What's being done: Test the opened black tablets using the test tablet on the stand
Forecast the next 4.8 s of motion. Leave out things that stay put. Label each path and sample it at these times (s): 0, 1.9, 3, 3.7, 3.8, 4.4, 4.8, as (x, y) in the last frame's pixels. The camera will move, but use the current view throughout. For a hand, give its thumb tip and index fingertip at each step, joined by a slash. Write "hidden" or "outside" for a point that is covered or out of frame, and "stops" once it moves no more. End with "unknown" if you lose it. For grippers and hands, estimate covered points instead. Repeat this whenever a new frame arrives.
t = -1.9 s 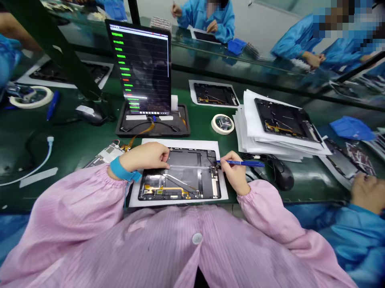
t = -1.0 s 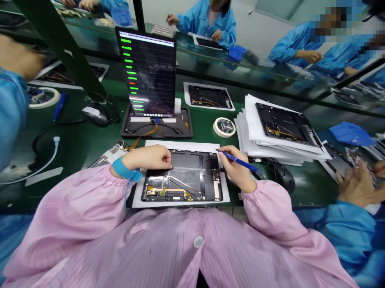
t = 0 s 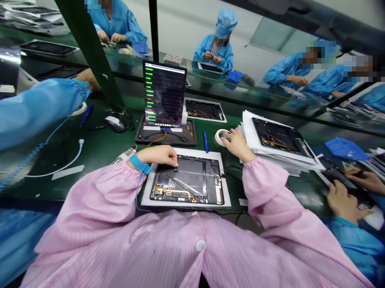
opened black tablet on white sheet: (188, 180) (222, 105) (196, 107) stops
opened black tablet on white sheet: (282, 138) (282, 138) (234, 153) (180, 173) stops
left hand: (178, 167)/(174, 167) (165, 122)/(168, 126) (160, 117)/(162, 120) (171, 161)/(172, 163) (169, 161)/(171, 165) (170, 166)/(172, 168) (170, 165)/(172, 168)
right hand: (221, 140)/(222, 136) (218, 93)/(220, 90) (254, 162)/(259, 170) (177, 169)/(177, 168) (175, 168)/(175, 167) stops

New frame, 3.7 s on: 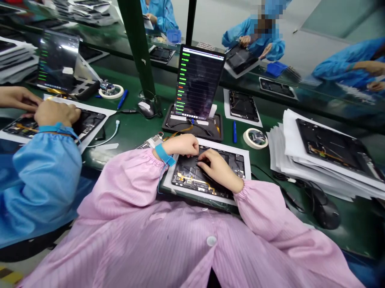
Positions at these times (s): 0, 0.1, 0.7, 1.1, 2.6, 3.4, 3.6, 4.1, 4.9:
opened black tablet on white sheet: (209, 172) (209, 172) (209, 172) (209, 172) (209, 172) (209, 172) (209, 172) (224, 177) (223, 177)
small USB test plug: hidden hidden hidden hidden hidden hidden (255, 176) (254, 184) (254, 185)
left hand: (195, 154)/(197, 157) (193, 155)/(195, 158) (194, 159)/(196, 162) (194, 159)/(195, 162) (207, 114)/(208, 100) (282, 173)/(296, 169) (241, 155)/(240, 154) (234, 158)/(228, 159) (238, 156)/(232, 157)
right hand: (201, 164)/(200, 163) (198, 162)/(199, 161) (200, 161)/(200, 162) (199, 161)/(200, 162) (205, 155)/(203, 156) (274, 155)/(271, 150) (261, 176)/(258, 173) (259, 186)/(254, 185) (258, 189)/(251, 184)

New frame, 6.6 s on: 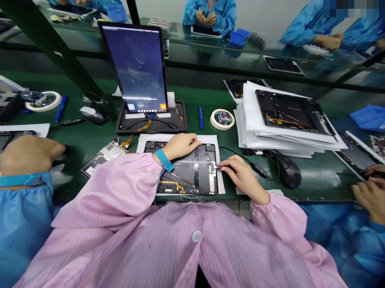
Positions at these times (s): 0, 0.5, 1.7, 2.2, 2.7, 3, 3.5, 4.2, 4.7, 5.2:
left hand: (201, 142)/(194, 145) (132, 89)/(138, 86) (141, 110)/(140, 96) (144, 110)/(143, 93) (150, 98)/(148, 78) (188, 127)/(190, 125) (201, 140)/(196, 143) stops
right hand: (223, 166)/(219, 166) (221, 166)/(219, 164) (221, 165)/(219, 162) (220, 165)/(219, 162) (220, 165)/(218, 162) (219, 166)/(218, 164) (224, 163)/(222, 163) (231, 162)/(230, 158) (219, 164)/(219, 163) (214, 171)/(213, 157)

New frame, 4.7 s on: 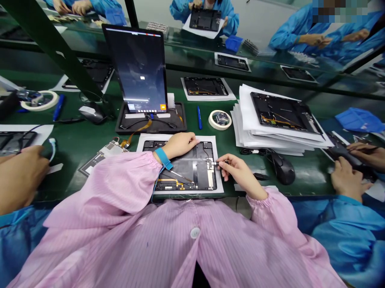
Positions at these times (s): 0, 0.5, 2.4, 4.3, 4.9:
right hand: (218, 162)/(217, 162) (213, 169)/(212, 156) unknown

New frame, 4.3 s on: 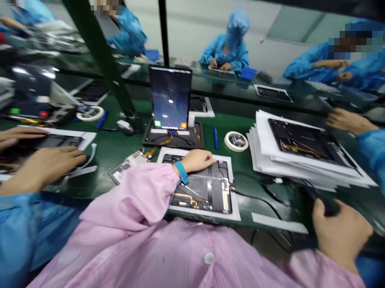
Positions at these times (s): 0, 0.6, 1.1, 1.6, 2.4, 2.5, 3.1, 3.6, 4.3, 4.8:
blue pen: (216, 138) (216, 138) (216, 138) (216, 138) (262, 162) (248, 175) (249, 175) (246, 176) (211, 132) (211, 132)
opened black tablet on white sheet: (200, 186) (200, 183) (199, 184) (198, 184) (188, 181) stops
orange flex test cable: hidden hidden hidden hidden (164, 165) (164, 165) (150, 152) (151, 150) hidden hidden
left hand: (215, 160)/(209, 162) (216, 159)/(209, 161) (216, 159)/(209, 161) (216, 157)/(212, 158) (159, 121)/(153, 118) (167, 125)/(163, 125) (181, 173)/(177, 173) (175, 170)/(174, 173) (181, 151)/(179, 154) (182, 144)/(180, 147)

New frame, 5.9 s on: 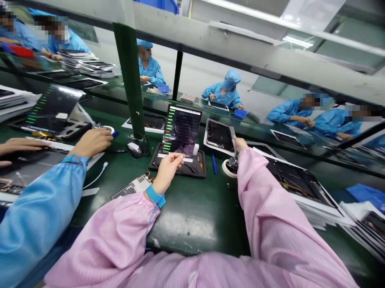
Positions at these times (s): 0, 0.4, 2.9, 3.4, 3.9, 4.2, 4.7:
opened black tablet on white sheet: (220, 136) (212, 141) (212, 141) hidden hidden hidden hidden
opened black tablet on white sheet: (265, 150) (265, 150) (237, 141) (255, 157) (197, 216) stops
left hand: (185, 156)/(184, 158) (193, 167)/(191, 169) (194, 170)/(195, 173) (181, 156)/(180, 157) (186, 172)/(187, 172) (183, 198)/(184, 200) (179, 203)/(183, 206)
right hand: (228, 135)/(231, 135) (223, 164)/(227, 162) (232, 139)/(234, 137) (258, 176)/(261, 172) (187, 245)/(175, 269) (187, 206)/(188, 204) (185, 205)/(187, 206)

